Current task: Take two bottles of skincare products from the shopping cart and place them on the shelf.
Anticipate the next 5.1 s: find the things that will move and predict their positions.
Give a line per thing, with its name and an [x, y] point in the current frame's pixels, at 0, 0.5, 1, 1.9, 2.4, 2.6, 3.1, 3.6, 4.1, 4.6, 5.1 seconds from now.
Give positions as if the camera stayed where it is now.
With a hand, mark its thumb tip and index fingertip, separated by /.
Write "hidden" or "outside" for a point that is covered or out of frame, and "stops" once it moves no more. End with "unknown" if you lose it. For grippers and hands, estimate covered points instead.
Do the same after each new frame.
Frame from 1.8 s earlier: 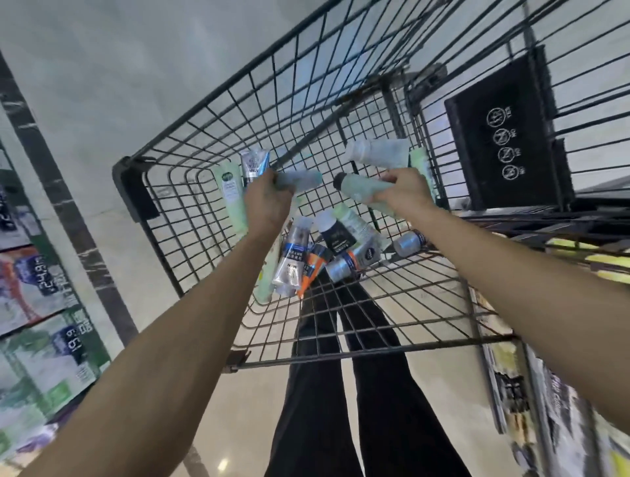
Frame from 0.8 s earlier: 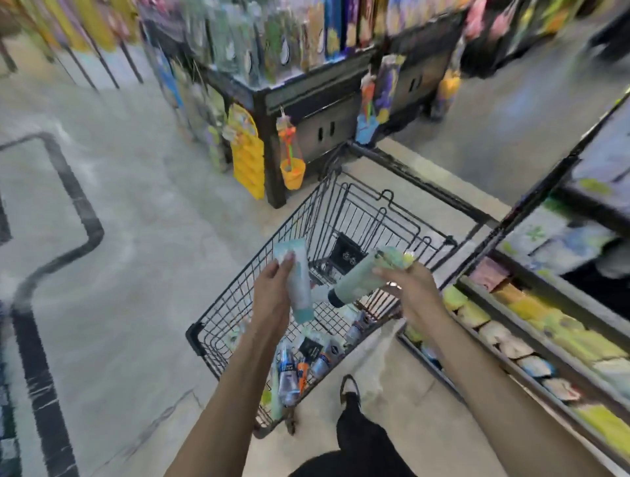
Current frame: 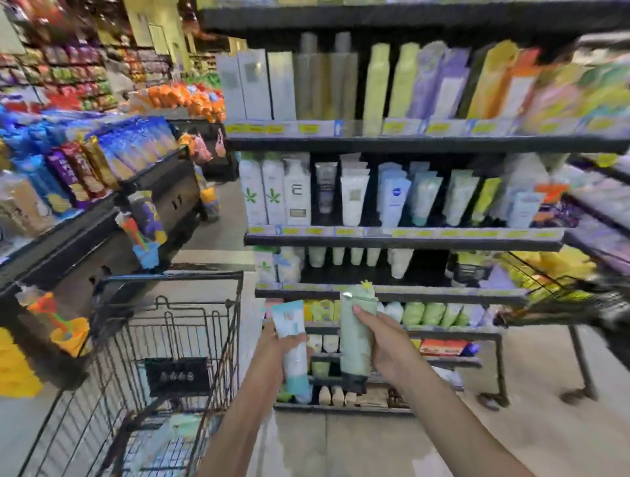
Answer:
white and teal skincare tube: [292, 346] [408, 328] [436, 323] [441, 205] [432, 197] [429, 203] stops
wide sage green tube with dark cap: [356, 336] [476, 343] [503, 336] [502, 262] [517, 255] [517, 255] [504, 256] [491, 255] [450, 274] [407, 284] [356, 268]
left hand: [309, 341]/[297, 329] [427, 332]/[413, 308] [456, 325]/[438, 308] [459, 210]/[441, 195] [447, 204]/[432, 192] [443, 212]/[429, 201] [441, 217]/[425, 205] [438, 218]/[419, 207] [391, 270]/[372, 263] [342, 295]/[324, 287] [307, 294]/[296, 283]
right hand: [352, 311]/[348, 314] [482, 334]/[473, 324] [514, 324]/[505, 314] [506, 246]/[502, 240] [526, 238]/[518, 232] [525, 239]/[517, 232] [510, 241]/[502, 233] [496, 240]/[489, 232] [457, 263]/[449, 254] [406, 279]/[402, 268] [347, 266]/[349, 256]

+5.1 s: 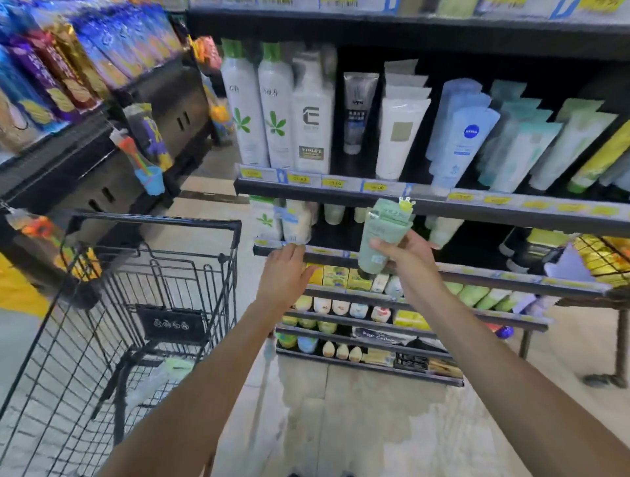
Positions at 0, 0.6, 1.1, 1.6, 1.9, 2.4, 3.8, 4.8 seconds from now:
wide sage green tube with dark cap: [382, 239] [340, 221] [332, 220] stops
slim pale green tube with round logo: hidden hidden hidden hidden hidden hidden [180, 419] [48, 401]
slim pale green tube with round logo: hidden hidden hidden hidden hidden [149, 383] [180, 380] [120, 359]
left hand: [313, 267]/[300, 250] [301, 257]/[291, 244] [300, 259]/[291, 241] [298, 266]/[291, 242] [261, 304]/[242, 283] [142, 403]/[112, 397] [165, 437]/[163, 426] [44, 413]/[58, 404]
right hand: [371, 242]/[376, 226] [331, 226]/[336, 213] [326, 238]/[334, 217] [331, 242]/[348, 223] [303, 287]/[310, 265] [166, 356]/[164, 333] [183, 385]/[182, 374] [100, 365]/[98, 349]

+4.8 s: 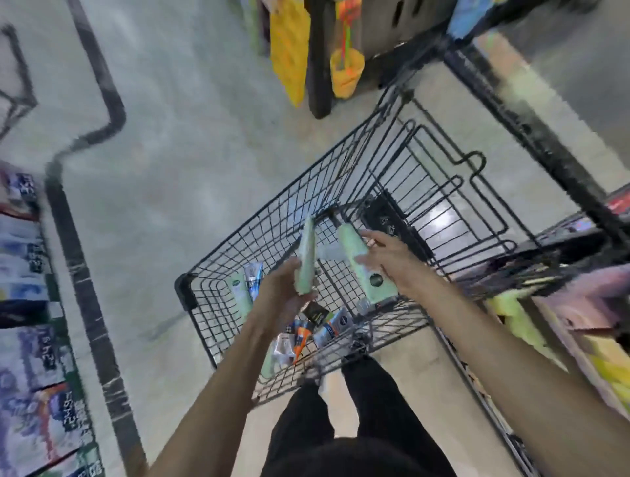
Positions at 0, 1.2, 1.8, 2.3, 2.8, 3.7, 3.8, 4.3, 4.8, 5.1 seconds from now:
slim pale green tube with round logo: [306, 256] outside outside outside outside outside outside outside outside outside
slim pale green tube with round logo: [365, 263] outside hidden outside outside outside outside outside hidden hidden
left hand: [301, 267]/[309, 262] outside outside outside outside outside outside outside outside outside
right hand: [356, 263]/[358, 236] outside unknown

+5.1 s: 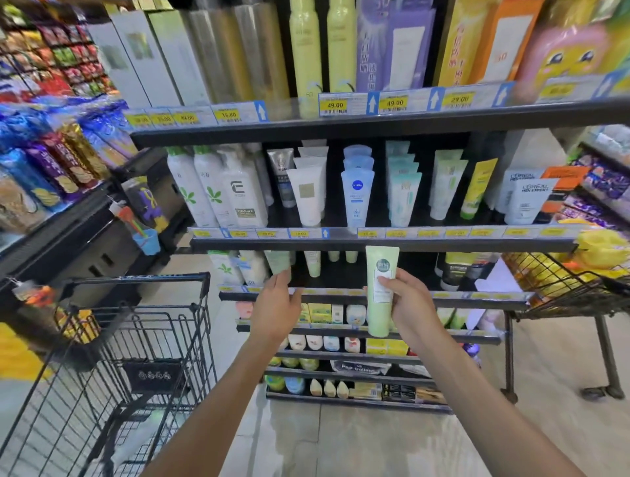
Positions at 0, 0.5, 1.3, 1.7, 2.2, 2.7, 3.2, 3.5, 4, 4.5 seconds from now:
slim pale green tube with round logo: [381, 290] [351, 297] [337, 270] [333, 267] [331, 263] stops
left hand: [299, 287]/[287, 271] [278, 302]/[269, 284] [301, 305]/[296, 284] [300, 305]/[297, 285] [298, 306]/[296, 284] [298, 306]/[296, 283] [299, 308]/[297, 284] [295, 311]/[289, 288] [177, 366]/[162, 351] [84, 472]/[67, 472]
right hand: [379, 281]/[375, 271] [356, 300]/[350, 283] [337, 274]/[343, 262] [332, 273]/[337, 260] [328, 279]/[329, 258] [332, 272]/[333, 255] [333, 273]/[342, 260] [318, 295]/[325, 277] [209, 334]/[214, 318] [114, 400]/[121, 386]

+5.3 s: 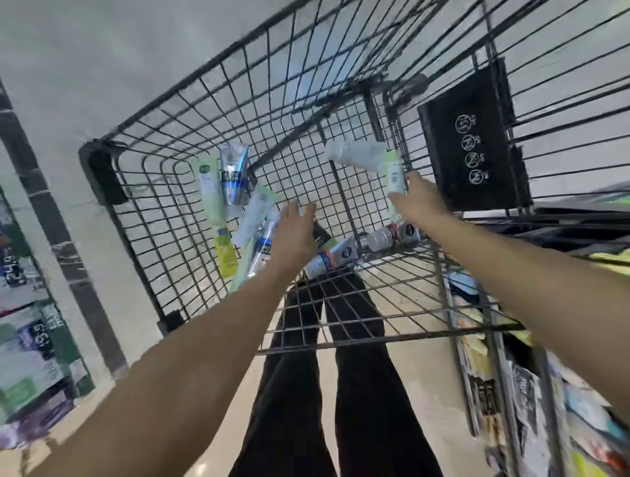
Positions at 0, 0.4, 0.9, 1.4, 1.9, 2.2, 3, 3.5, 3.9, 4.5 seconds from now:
slim pale green tube with round logo: [395, 179] [391, 170] [397, 175] [608, 265] outside outside outside outside outside outside
black and lime green tube: [320, 236] [316, 238] [321, 202] [406, 219] outside outside outside outside outside outside
left hand: [307, 246]/[310, 207] [302, 240]/[308, 218] [300, 217]/[299, 199] [399, 292]/[384, 245] outside outside outside outside outside outside
right hand: [390, 195]/[403, 187] [379, 197]/[402, 172] [403, 183]/[408, 169] [622, 302]/outside outside outside outside outside outside outside

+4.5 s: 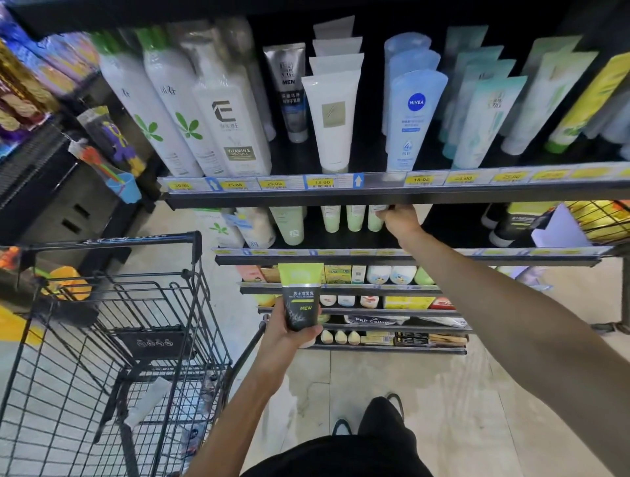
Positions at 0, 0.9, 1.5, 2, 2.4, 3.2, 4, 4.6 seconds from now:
black and lime green tube: [301, 296] [395, 287] [531, 285] [538, 247] [526, 222] [525, 217] [513, 217] [519, 220]
left hand: [323, 332]/[307, 299] [413, 325]/[397, 293] [557, 317]/[531, 290] [562, 273]/[536, 255] [542, 243]/[519, 229] [537, 231]/[519, 217] [525, 239]/[500, 216] [526, 241]/[496, 221]
right hand: [377, 213]/[383, 209] [465, 268]/[473, 243] [584, 278]/[582, 256] [564, 254]/[566, 241] [560, 254]/[563, 254] [558, 257]/[562, 252] [560, 259]/[563, 253] [562, 265]/[566, 243]

